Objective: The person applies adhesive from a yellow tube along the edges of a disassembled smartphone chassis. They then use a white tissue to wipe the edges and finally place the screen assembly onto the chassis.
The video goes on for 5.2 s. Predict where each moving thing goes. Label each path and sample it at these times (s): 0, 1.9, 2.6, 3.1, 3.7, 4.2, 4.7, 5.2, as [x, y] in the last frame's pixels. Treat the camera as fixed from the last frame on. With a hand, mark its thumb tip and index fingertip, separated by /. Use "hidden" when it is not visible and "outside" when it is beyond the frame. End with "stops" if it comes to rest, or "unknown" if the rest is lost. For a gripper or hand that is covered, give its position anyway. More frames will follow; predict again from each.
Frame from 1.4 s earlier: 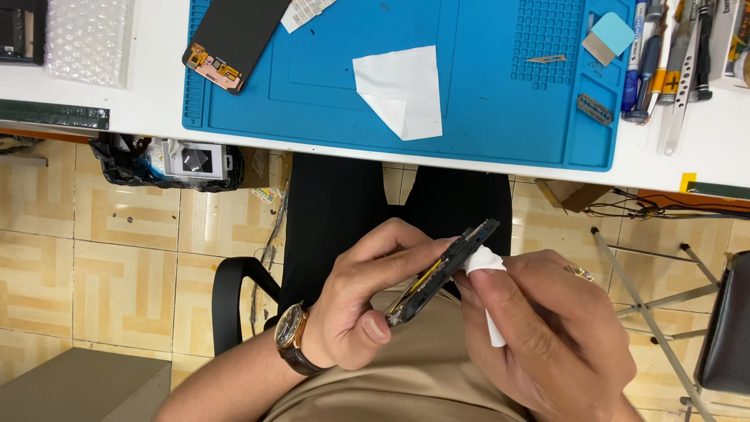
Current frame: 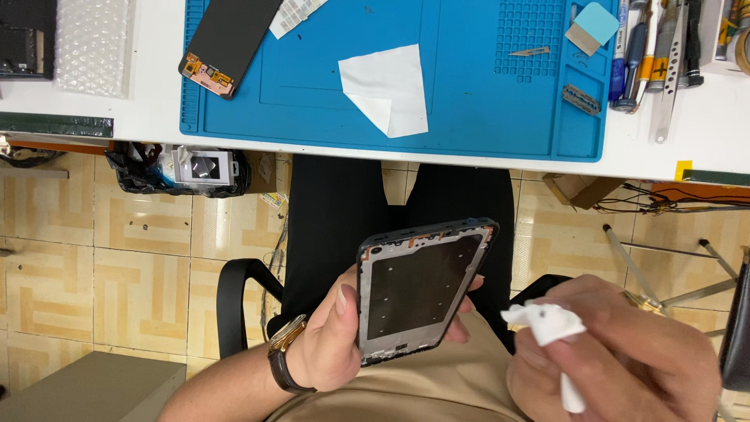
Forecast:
smartphone chassis: [420, 291] [276, 291] [18, 274] outside outside [21, 113] [212, 51] [302, 57]
black phone screen assembly: [229, 41] [229, 41] hidden hidden [286, 46] outside [265, 48] [313, 37]
small crumpled white tissue: [548, 328] [125, 192] hidden hidden hidden hidden hidden hidden
left hand: [344, 298]/[461, 293] [221, 298]/[296, 302] outside/[50, 227] outside outside/[27, 200] outside/[81, 82] [151, 44]/[248, 27] [267, 73]/[298, 65]
right hand: [526, 331]/[559, 316] [175, 252]/[143, 195] unknown

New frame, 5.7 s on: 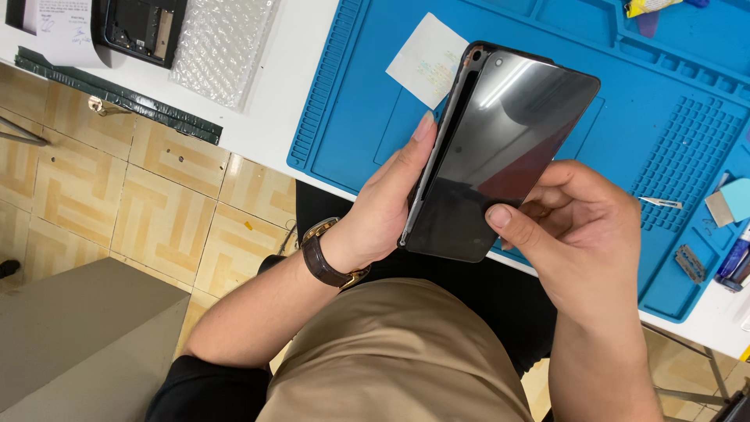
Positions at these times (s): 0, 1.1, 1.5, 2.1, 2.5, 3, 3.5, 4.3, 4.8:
smartphone chassis: [450, 123] [453, 125] hidden hidden hidden [464, 148] [553, 342] [496, 190] [473, 171]
black phone screen assembly: [502, 155] [496, 171] [494, 174] [500, 183] [506, 187] [509, 193] [515, 206] [525, 227] [510, 215]
left hand: [426, 139]/[437, 118] [430, 143]/[454, 118] [435, 152]/[450, 124] [444, 160]/[464, 134] [441, 160]/[459, 130] [435, 157]/[465, 131] [471, 376]/[548, 264] [447, 232]/[474, 207] [448, 182]/[501, 177]
right hand: [492, 217]/[526, 205] [487, 224]/[595, 100] [487, 226]/[591, 98] [484, 228]/[578, 108] [483, 229]/[583, 123] [482, 233]/[599, 125] [696, 404]/outside [496, 281]/[632, 168] [493, 261]/[606, 135]

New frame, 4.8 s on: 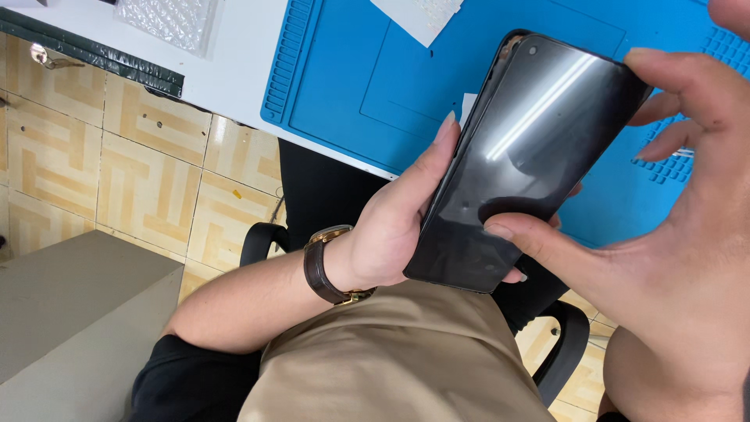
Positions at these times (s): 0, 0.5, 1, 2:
smartphone chassis: [478, 117] [467, 109] [486, 126] [581, 240]
black phone screen assembly: [527, 162] [516, 160] [534, 167] [547, 273]
left hand: [449, 129]/[509, 124] [453, 118]/[560, 153] [464, 134]/[539, 166] [473, 239]/[536, 295]
right hand: [499, 220]/[646, 61] [507, 204]/[615, 56] [510, 233]/[660, 50] [595, 327]/outside

